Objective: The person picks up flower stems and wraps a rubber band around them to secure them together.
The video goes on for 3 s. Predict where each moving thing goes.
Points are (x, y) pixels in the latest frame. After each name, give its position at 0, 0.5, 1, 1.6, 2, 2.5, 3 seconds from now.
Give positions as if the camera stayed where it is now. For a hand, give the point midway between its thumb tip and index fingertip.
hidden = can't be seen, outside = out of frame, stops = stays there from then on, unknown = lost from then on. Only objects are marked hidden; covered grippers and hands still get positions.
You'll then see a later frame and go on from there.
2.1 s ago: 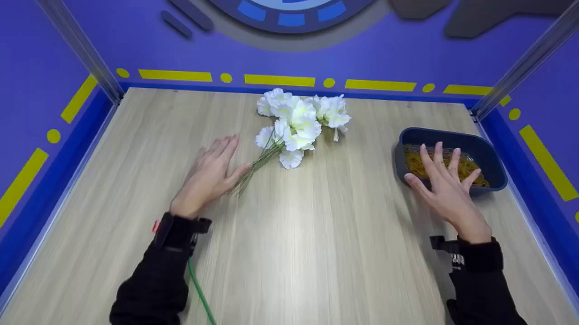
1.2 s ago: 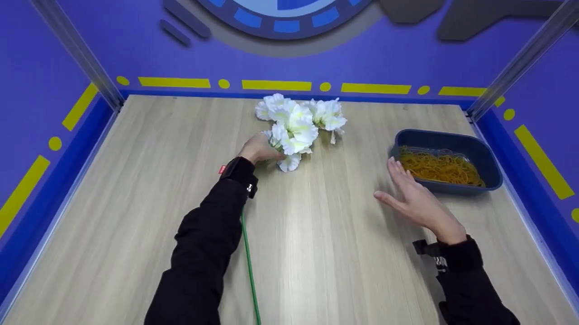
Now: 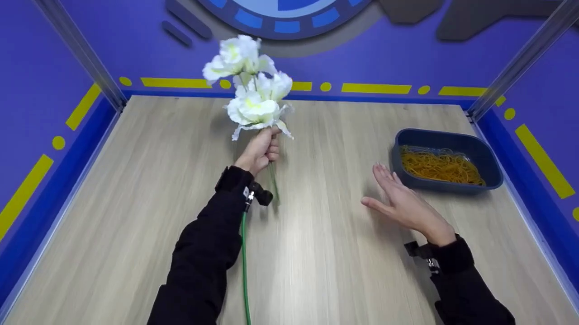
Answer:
bunch of white flowers with green stems: (257, 109) (258, 129) (252, 143) (247, 145) (247, 146) (245, 145) (234, 142)
left hand: (280, 138) (291, 151) (294, 162) (282, 160) (279, 159) (278, 156) (269, 156)
right hand: (371, 187) (335, 194) (317, 202) (319, 206) (319, 208) (319, 206) (325, 201)

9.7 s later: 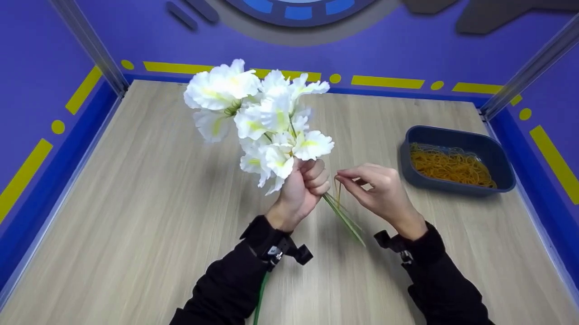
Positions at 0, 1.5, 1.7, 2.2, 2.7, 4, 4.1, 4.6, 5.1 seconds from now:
bunch of white flowers with green stems: (275, 139) (243, 133) (254, 131) (259, 134) (248, 138) (252, 127) (258, 125) (249, 125) (244, 124)
yellow rubber band: (338, 192) (322, 193) (326, 193) (335, 195) (322, 198) stops
left hand: (308, 166) (286, 160) (292, 162) (296, 169) (285, 163) (284, 158) (288, 160) (282, 159) (279, 158)
right hand: (342, 182) (330, 201) (339, 190) (346, 180) (315, 204) (338, 194) (340, 190) (339, 187) (349, 194)

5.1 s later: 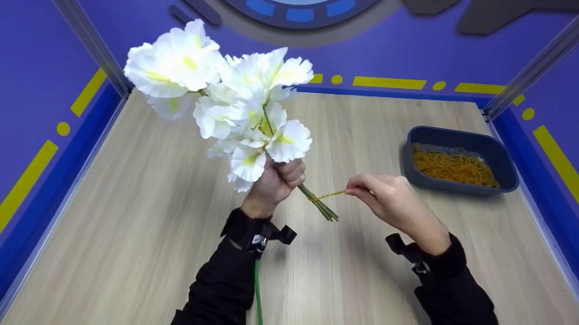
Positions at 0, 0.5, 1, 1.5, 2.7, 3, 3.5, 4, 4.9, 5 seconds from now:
bunch of white flowers with green stems: (246, 124) (256, 131) (217, 145) (219, 143) (239, 138) (240, 139) (218, 151) (200, 147) (196, 142) (196, 140)
yellow rubber band: (323, 197) (327, 205) (313, 189) (316, 191) (331, 199) (332, 203) (323, 199) (310, 189) (312, 181) (311, 181)
left hand: (282, 158) (288, 164) (264, 162) (269, 163) (280, 165) (282, 169) (270, 173) (255, 164) (252, 161) (251, 161)
right hand: (351, 194) (331, 189) (305, 212) (322, 214) (349, 189) (346, 190) (311, 211) (321, 216) (355, 192) (354, 191)

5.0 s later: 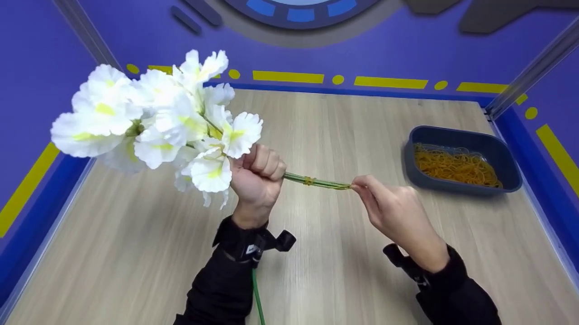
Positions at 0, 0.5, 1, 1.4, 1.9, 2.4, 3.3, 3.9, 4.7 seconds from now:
bunch of white flowers with green stems: (197, 142) (205, 139) (225, 139) (237, 140) (242, 137) (247, 139) (262, 131) (309, 111) (325, 135)
yellow rubber band: (313, 181) (314, 185) (322, 194) (325, 192) (327, 197) (328, 197) (324, 205) (328, 200) hidden
left hand: (253, 162) (255, 160) (272, 161) (281, 164) (281, 161) (287, 158) (298, 156) (340, 158) (327, 182)
right hand: (356, 192) (354, 190) (340, 202) (333, 198) (330, 206) (335, 211) (325, 217) (329, 213) (329, 212)

